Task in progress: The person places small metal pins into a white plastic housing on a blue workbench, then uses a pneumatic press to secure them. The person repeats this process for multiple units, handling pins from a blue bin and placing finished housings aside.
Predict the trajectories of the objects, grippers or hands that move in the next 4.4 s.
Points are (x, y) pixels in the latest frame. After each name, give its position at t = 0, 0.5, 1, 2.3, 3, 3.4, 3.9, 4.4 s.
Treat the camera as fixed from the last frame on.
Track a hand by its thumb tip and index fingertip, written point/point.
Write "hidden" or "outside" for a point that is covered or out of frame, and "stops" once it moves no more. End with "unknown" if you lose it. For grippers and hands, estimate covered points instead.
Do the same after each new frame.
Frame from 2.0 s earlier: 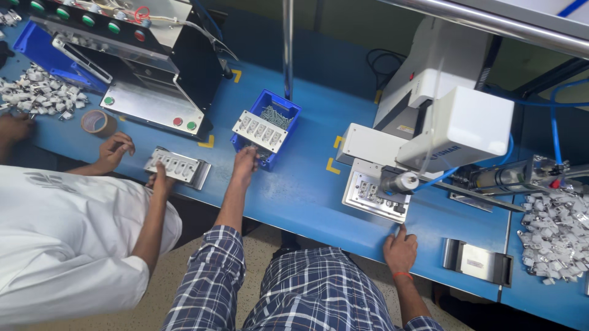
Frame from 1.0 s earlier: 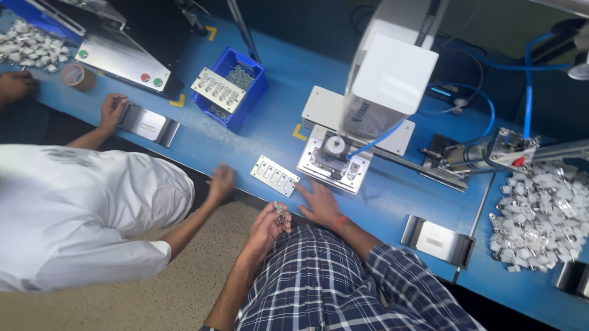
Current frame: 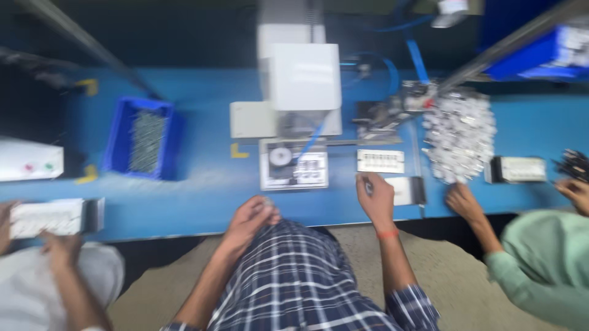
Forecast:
handful of small metal pins: (265, 208) (276, 207) (276, 206) hidden hidden hidden (234, 198) (236, 198)
left hand: (268, 208)/(272, 205) (278, 212)/(278, 206) (276, 210)/(280, 205) (249, 183)/(241, 179) (254, 177)/(248, 178) (249, 187)/(244, 186) (252, 195)/(250, 194) (255, 194)/(253, 194)
right hand: (361, 180)/(361, 178) (279, 210)/(280, 207) (286, 206)/(284, 204) (288, 188)/(289, 183) (275, 169)/(277, 167) (277, 168)/(277, 167) (279, 164)/(281, 167) (283, 163)/(283, 165)

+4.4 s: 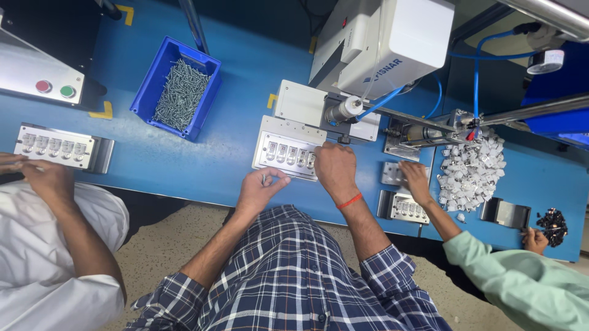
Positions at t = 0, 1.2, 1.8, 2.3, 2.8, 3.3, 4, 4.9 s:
handful of small metal pins: (267, 179) (281, 173) (273, 175) (268, 175) (274, 171) (280, 175) (268, 169) (282, 171)
left hand: (287, 181)/(285, 180) (297, 172)/(298, 175) (277, 174)/(286, 173) (277, 172)/(282, 165) (279, 173)/(282, 165) (289, 179)/(291, 171) (278, 168)/(281, 162) (278, 168)/(285, 162)
right hand: (322, 158)/(322, 160) (314, 172)/(314, 165) (305, 155)/(306, 153) (309, 157)/(309, 152) (307, 156)/(308, 151) (292, 174)/(291, 168) (302, 155)/(303, 149) (287, 178)/(287, 169)

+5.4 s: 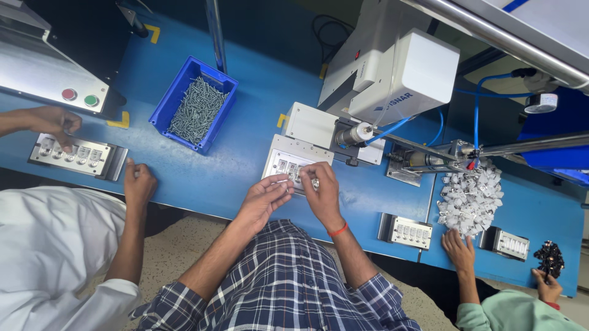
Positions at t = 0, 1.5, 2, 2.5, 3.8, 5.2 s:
white slotted fixture plate: (296, 171) (296, 171) (296, 171) (296, 171) (291, 170) (185, 106)
left hand: (283, 185)/(287, 179) (276, 188)/(281, 182) (277, 191)/(282, 185) (280, 196)/(285, 193) (262, 183)/(268, 186) (180, 97)/(188, 102)
right hand: (301, 175)/(303, 172) (296, 168)/(298, 167) (293, 167)/(298, 165) (286, 195)/(282, 188) (291, 193)/(295, 155) (411, 248)/(417, 216)

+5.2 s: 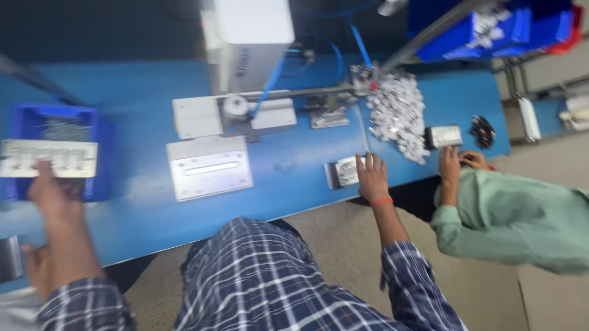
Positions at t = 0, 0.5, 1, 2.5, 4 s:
white slotted fixture plate: (49, 159) outside stops
white slotted fixture plate: (355, 170) (348, 172) (204, 175) (216, 173) (216, 173)
white slotted fixture plate: outside outside outside outside (181, 207)
left hand: (37, 152)/(52, 152) (127, 204)/(120, 204) (168, 197)/(186, 192) (189, 244)/(191, 243) (102, 215)/(109, 215)
right hand: (366, 182)/(358, 151) (353, 183)/(344, 159) (218, 192)/(205, 157) (260, 57)/(256, 43) (202, 219)/(194, 206)

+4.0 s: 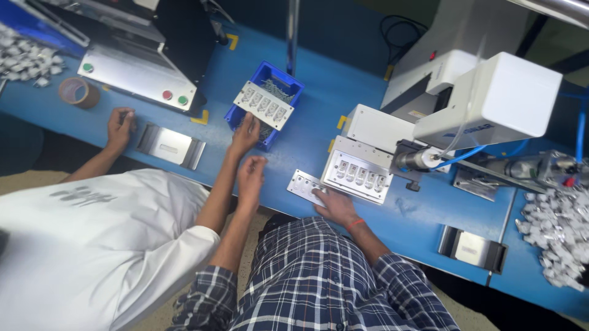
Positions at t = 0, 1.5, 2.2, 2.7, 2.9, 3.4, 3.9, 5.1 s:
white slotted fixture plate: (308, 188) (479, 217) stops
handful of small metal pins: hidden hidden (258, 118) (252, 120) (248, 118) (280, 170) (333, 200) (381, 218)
left hand: (264, 161)/(266, 164) (271, 117)/(264, 111) (256, 106)/(255, 105) (256, 111)/(259, 104) (247, 105)/(254, 101) (285, 166)/(290, 154) (329, 199)/(337, 184) (262, 115)/(260, 105)
right hand: (315, 206)/(314, 192) (364, 219)/(392, 204) (362, 217)/(391, 203) (361, 217)/(390, 205) (360, 217)/(389, 204) (351, 230)/(349, 223) (340, 204)/(342, 193) (383, 223)/(386, 215)

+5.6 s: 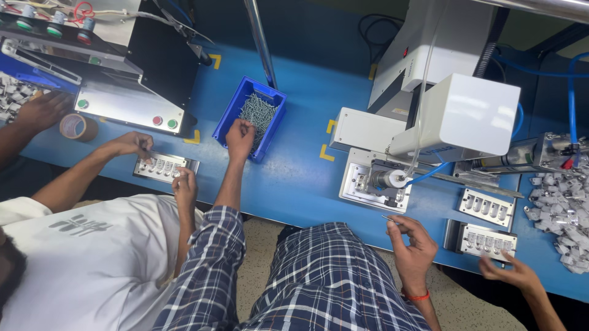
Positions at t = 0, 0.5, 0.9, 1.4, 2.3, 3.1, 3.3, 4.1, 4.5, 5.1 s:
handful of small metal pins: (387, 219) (385, 213) (384, 214) (362, 209) (326, 202) (333, 210) (325, 210) (342, 197) (328, 200) (334, 193)
left hand: (253, 126)/(250, 124) (248, 136)/(248, 135) (251, 145)/(252, 143) (242, 139)/(242, 140) (324, 207)/(329, 211) (337, 214)/(343, 206) (329, 210)/(336, 204) (344, 200)/(347, 195) (331, 204)/(338, 191) (330, 205)/(338, 181)
right hand: (390, 224)/(393, 217) (390, 219)/(393, 214) (388, 220)/(390, 216) (392, 218)/(396, 213) (416, 203)/(423, 194) (388, 198)/(391, 192) (376, 186)/(378, 180) (348, 205)/(348, 196) (360, 182)/(362, 176) (343, 197)/(343, 186)

